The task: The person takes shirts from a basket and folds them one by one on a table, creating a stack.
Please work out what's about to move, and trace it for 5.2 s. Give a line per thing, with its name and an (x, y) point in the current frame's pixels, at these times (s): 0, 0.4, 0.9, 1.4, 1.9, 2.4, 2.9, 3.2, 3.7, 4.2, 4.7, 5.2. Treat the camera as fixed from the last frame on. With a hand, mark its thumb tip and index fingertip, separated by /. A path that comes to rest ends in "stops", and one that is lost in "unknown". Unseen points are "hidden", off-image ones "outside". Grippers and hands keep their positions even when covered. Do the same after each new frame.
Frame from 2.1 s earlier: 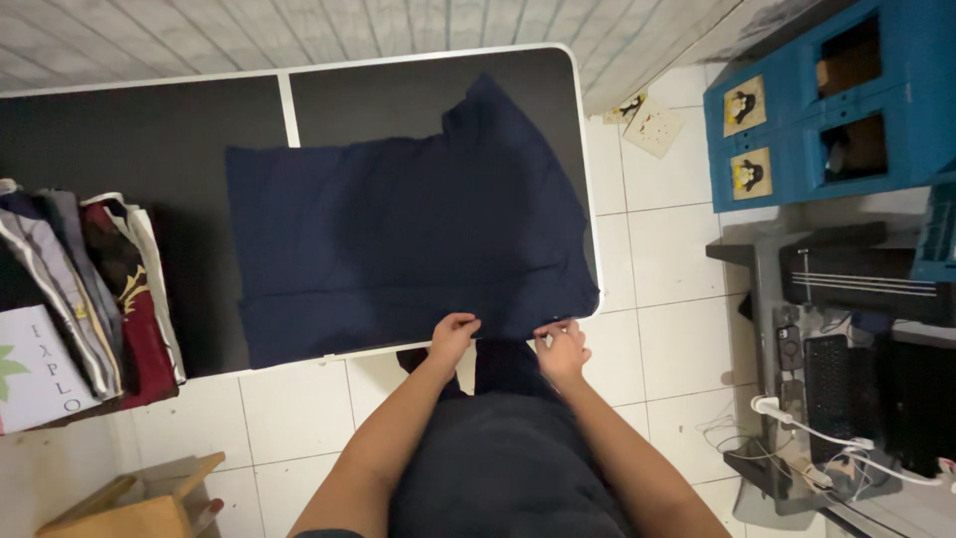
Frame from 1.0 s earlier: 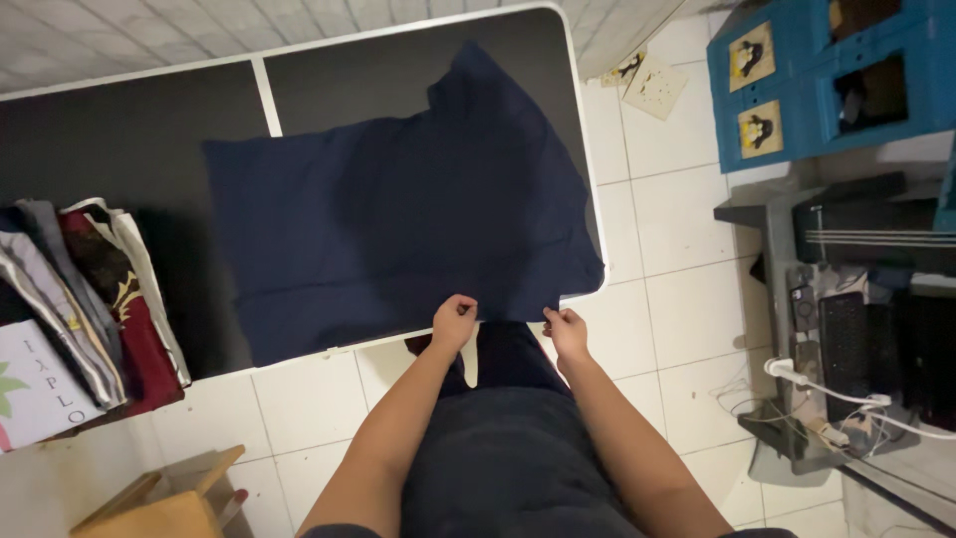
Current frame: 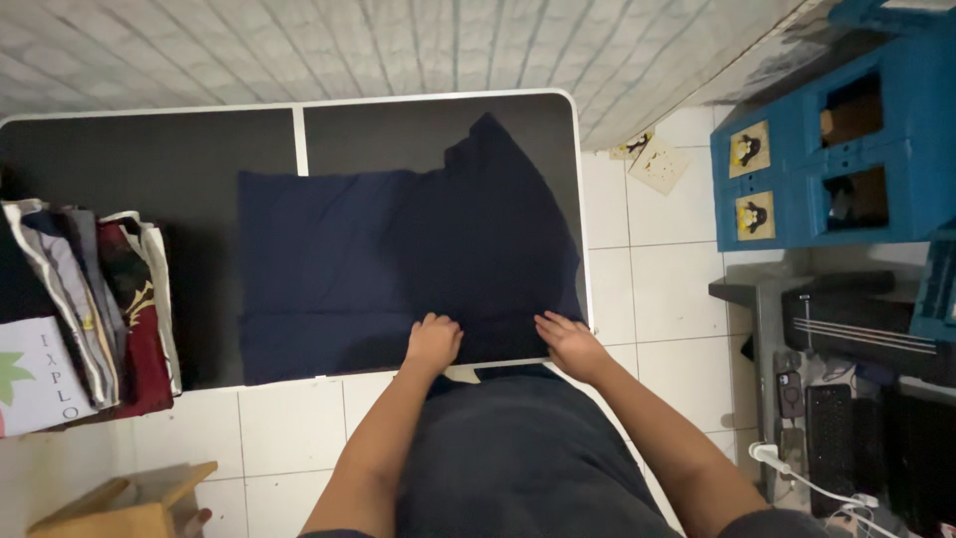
navy blue T-shirt: (418, 266) (417, 258) (412, 261) (406, 282) (414, 297) (407, 288) (385, 226) (391, 224) (387, 274) (393, 333) (403, 333) (405, 312)
left hand: (459, 338)/(455, 336) (461, 320)/(459, 299) (445, 335)/(457, 328) (357, 367)/(332, 329) (283, 437)/(265, 394) (255, 373)/(246, 344) (253, 193)/(254, 157) (252, 190)/(248, 166) (231, 254)/(232, 241) (233, 356)/(240, 347) (252, 363)/(257, 354) (253, 292)/(232, 295)
right hand: (550, 354)/(536, 328) (531, 305)/(522, 284) (548, 330)/(532, 324) (520, 380)/(525, 347) (529, 396)/(541, 356) (545, 307)/(552, 293) (459, 136)/(444, 92) (463, 135)/(455, 110) (506, 223)/(499, 204) (505, 352)/(508, 339) (521, 368)/(521, 357) (552, 247)/(577, 246)

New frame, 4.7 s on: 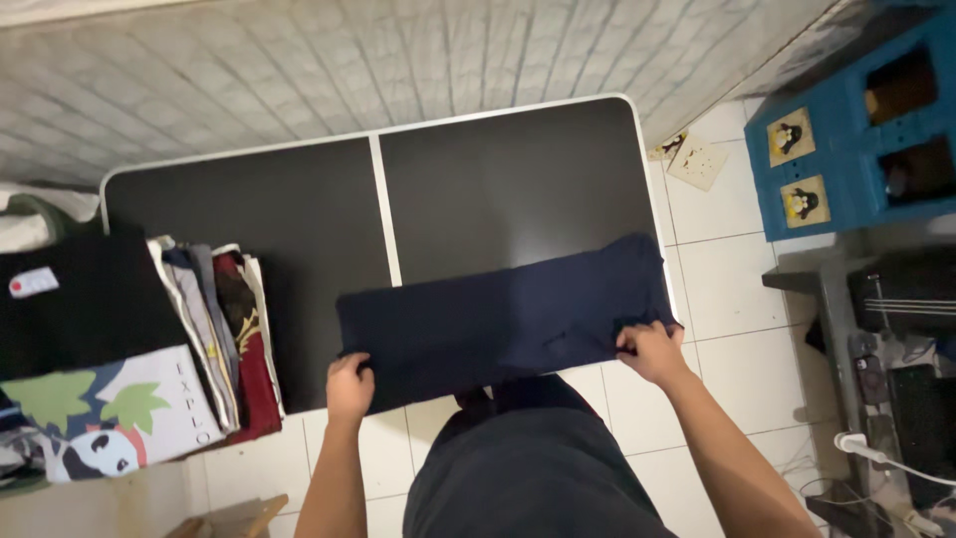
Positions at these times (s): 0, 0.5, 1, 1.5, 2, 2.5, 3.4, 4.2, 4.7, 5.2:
navy blue T-shirt: (505, 326) (499, 307) (496, 289) (490, 295) (487, 320) (485, 326) (496, 323) (481, 298) (478, 289) (487, 282)
left hand: (363, 367)/(365, 357) (348, 301)/(329, 305) (342, 286)/(329, 292) (390, 294)/(351, 277) (406, 341)/(392, 327) (444, 403)/(429, 382) (603, 352)/(604, 303) (530, 249)/(521, 227) (535, 256)/(522, 242) (534, 247)/(525, 231)
right hand: (624, 350)/(623, 340) (636, 232)/(660, 229) (645, 213)/(655, 211) (594, 254)/(624, 215) (561, 361)/(551, 330) (607, 361)/(607, 351) (621, 337)/(608, 317) (617, 237)/(619, 222) (604, 278)/(594, 253) (580, 221)/(572, 202)

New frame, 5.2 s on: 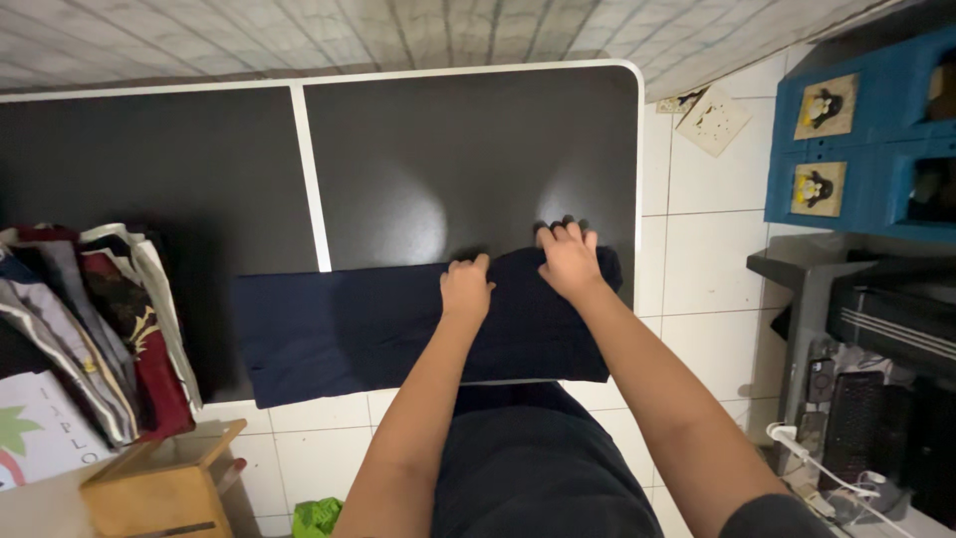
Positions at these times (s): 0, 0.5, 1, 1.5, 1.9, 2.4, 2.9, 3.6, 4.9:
navy blue T-shirt: (430, 324) (431, 333) (430, 335) (438, 338) (446, 340) (446, 345) (436, 344) (417, 381) (308, 366)
left hand: (492, 286)/(484, 267) (506, 317)/(507, 298) (491, 321)/(486, 314) (497, 312)/(490, 298) (592, 305)/(581, 308) (621, 331)/(604, 321) (589, 309)/(580, 305) (516, 326)/(520, 305) (246, 392)/(214, 353)
right hand: (547, 266)/(542, 242) (562, 317)/(557, 308) (575, 325)/(573, 314) (593, 345)/(631, 331) (587, 365)/(621, 354) (586, 374)/(596, 362) (587, 382)/(606, 363) (547, 426)/(558, 398) (331, 428)/(309, 365)

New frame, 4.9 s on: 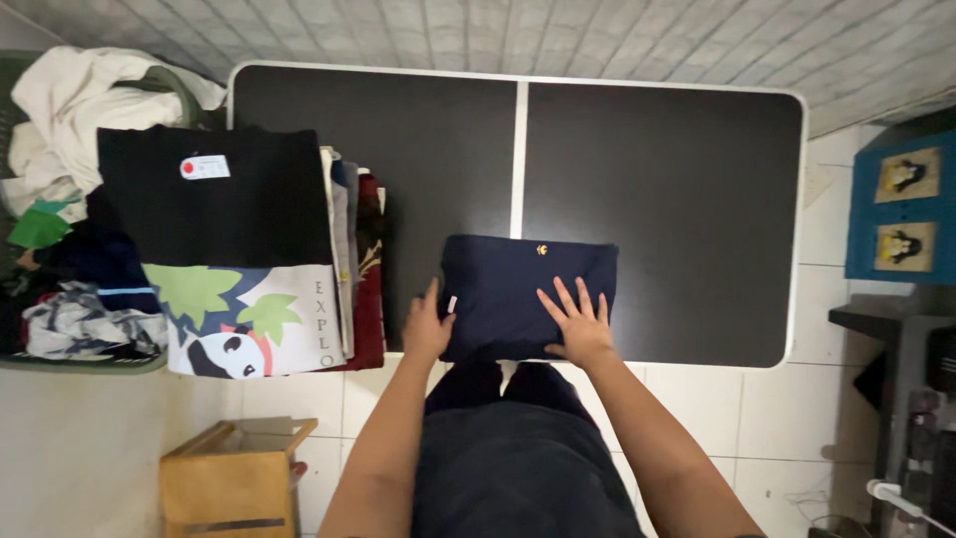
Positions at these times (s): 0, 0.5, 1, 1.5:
navy blue T-shirt: (526, 296) (569, 292) (570, 299) (564, 386)
left hand: (452, 319)/(431, 278) (533, 339)/(515, 329) (557, 358)/(538, 356) (482, 405)/(507, 390)
right hand: (547, 354)/(538, 290) (589, 337)/(605, 316) (623, 356)/(625, 359) (651, 375)/(628, 364)

